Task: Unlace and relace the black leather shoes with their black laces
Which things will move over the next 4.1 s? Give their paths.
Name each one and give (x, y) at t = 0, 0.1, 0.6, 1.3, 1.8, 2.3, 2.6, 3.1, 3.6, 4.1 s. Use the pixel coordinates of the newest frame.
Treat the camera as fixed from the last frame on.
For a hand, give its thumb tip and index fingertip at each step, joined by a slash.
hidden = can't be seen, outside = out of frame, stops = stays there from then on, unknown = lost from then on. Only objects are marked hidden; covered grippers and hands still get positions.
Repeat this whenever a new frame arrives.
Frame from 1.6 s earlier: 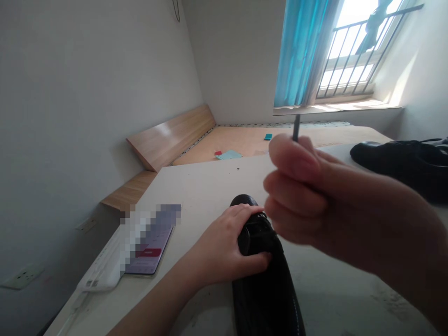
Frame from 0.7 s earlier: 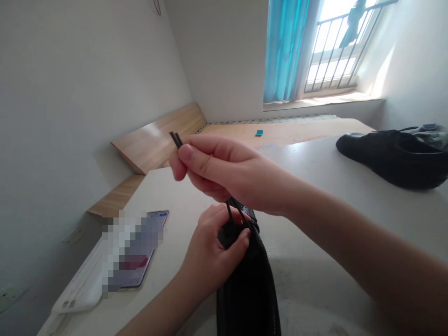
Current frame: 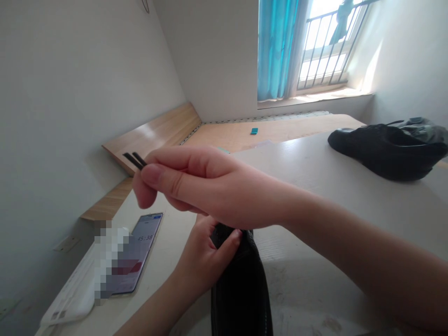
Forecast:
black leather shoe: (240, 280) (241, 280) (240, 280) (238, 271) stops
black shoelace: (137, 162) (134, 166) (132, 135) (222, 184) (216, 184) (208, 201) (212, 210) (215, 213) (207, 216) (213, 198)
left hand: (237, 228)/(239, 221) (236, 229)/(236, 224) (247, 239)/(243, 222) (222, 223)/(214, 200) (232, 218)/(234, 229) (208, 197)/(214, 197) (205, 200)/(212, 197) (205, 206)/(213, 203) (214, 214)/(227, 213) (211, 210)/(224, 206)
right hand: (126, 184)/(150, 206) (126, 191)/(151, 212) (103, 149)/(144, 186) (192, 104)/(187, 132) (179, 146)/(188, 157) (194, 173)/(199, 189) (231, 236)/(242, 242) (229, 227)/(236, 232) (223, 218)/(230, 229) (204, 188)/(207, 191)

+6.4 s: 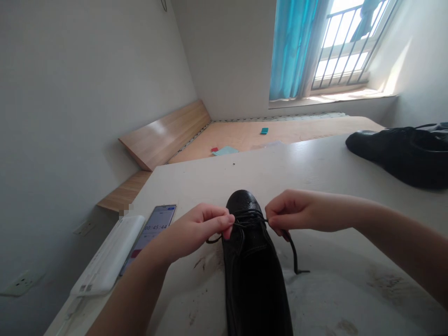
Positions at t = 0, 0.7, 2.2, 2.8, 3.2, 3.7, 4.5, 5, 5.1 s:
black shoelace: (251, 221) (249, 211) (249, 211) (247, 217) (254, 216) (255, 217) (257, 223) stops
left hand: (237, 219)/(226, 242) (248, 210)/(250, 213) (249, 216)/(251, 211) (252, 209)/(253, 215) (254, 220)/(255, 215) (249, 222)/(259, 219) (245, 223)/(255, 229) (240, 222)/(243, 228) (243, 225)/(239, 229)
right hand: (266, 225)/(283, 234) (252, 217)/(249, 222) (252, 210)/(261, 218) (252, 219)/(249, 223) (247, 220)/(250, 221) (248, 219)/(250, 226) (249, 217)/(258, 226) (254, 202)/(255, 217) (254, 204)/(256, 220)

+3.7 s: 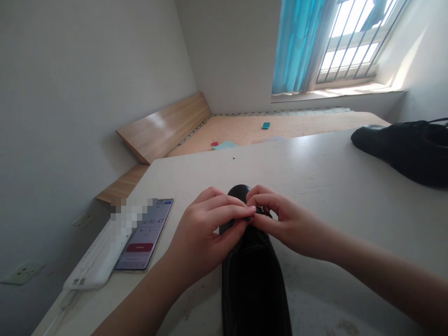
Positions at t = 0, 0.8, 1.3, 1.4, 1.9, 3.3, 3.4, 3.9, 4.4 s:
black leather shoe: (253, 263) (253, 263) (253, 263) (253, 263) (253, 263) (253, 263) (262, 263) (269, 260) (265, 263)
black shoelace: (255, 213) (257, 220) (253, 216) (253, 218) (248, 213) (249, 209) (248, 207) (248, 203) (251, 202)
left hand: (248, 218)/(259, 215) (244, 220)/(255, 226) (239, 218)/(242, 224) (242, 221)/(238, 225) (233, 213)/(232, 218) (227, 215)/(223, 233) (226, 213)/(220, 229) (226, 210)/(219, 223) (230, 202)/(227, 221)
right hand: (247, 215)/(249, 222) (249, 213)/(258, 223) (255, 198)/(255, 213) (254, 199)/(256, 217) (258, 208)/(262, 213) (264, 196)/(282, 210) (264, 191)/(279, 205) (262, 192)/(264, 199) (275, 320)/(284, 314)

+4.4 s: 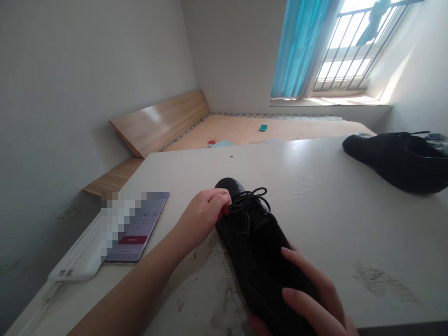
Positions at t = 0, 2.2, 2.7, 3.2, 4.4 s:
black leather shoe: (260, 254) (372, 168) stops
black shoelace: (248, 199) (374, 137) stops
black leather shoe: hidden hidden (291, 205) (255, 230) (250, 243)
black shoelace: hidden hidden (271, 169) (252, 185) (256, 188)
left hand: (228, 197)/(225, 215) (235, 208)/(242, 205) (222, 187)/(220, 169) (246, 210)/(247, 188) (223, 185)/(228, 202)

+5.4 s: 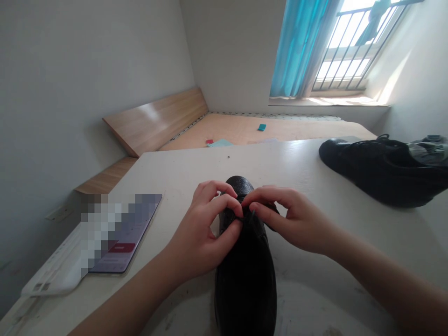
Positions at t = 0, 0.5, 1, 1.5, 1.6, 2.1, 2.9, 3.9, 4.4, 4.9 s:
black shoelace: (243, 204) (243, 216) (241, 199) (242, 208) (242, 208) (238, 207) (240, 204) (239, 200) (250, 202) (252, 217)
left hand: (236, 220)/(240, 222) (230, 202)/(232, 213) (130, 158)/(176, 224) (141, 166)/(208, 225) (167, 166)/(209, 207) (230, 205)/(230, 211) (222, 210)/(224, 213) (202, 183)/(203, 193) (231, 215)/(222, 243) (239, 219)/(239, 225)
right hand: (249, 206)/(243, 214) (245, 224)/(250, 224) (271, 178)/(277, 200) (301, 172)/(297, 194) (284, 180)/(282, 198) (248, 206)/(238, 211) (259, 209)/(260, 213) (260, 201)/(262, 207) (280, 177)/(299, 203) (303, 212)/(279, 236)

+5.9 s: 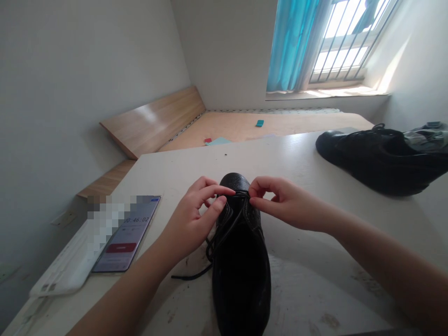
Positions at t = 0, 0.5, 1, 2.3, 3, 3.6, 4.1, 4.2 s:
black shoelace: (239, 200) (241, 193) (242, 190) (222, 195) (228, 190) (234, 186) (242, 193) (240, 193)
left hand: (224, 197)/(236, 196) (225, 199)/(240, 192) (224, 196)/(233, 185) (206, 183)/(217, 167) (224, 196)/(228, 200) (199, 177)/(186, 214) (207, 192)/(213, 219) (209, 194)/(215, 208)
right hand: (251, 201)/(254, 204) (250, 192)/(251, 193) (256, 188)/(265, 193) (243, 200)/(234, 193) (258, 184)/(250, 179) (280, 146)/(281, 181) (336, 120)/(296, 182) (322, 199)/(296, 212)

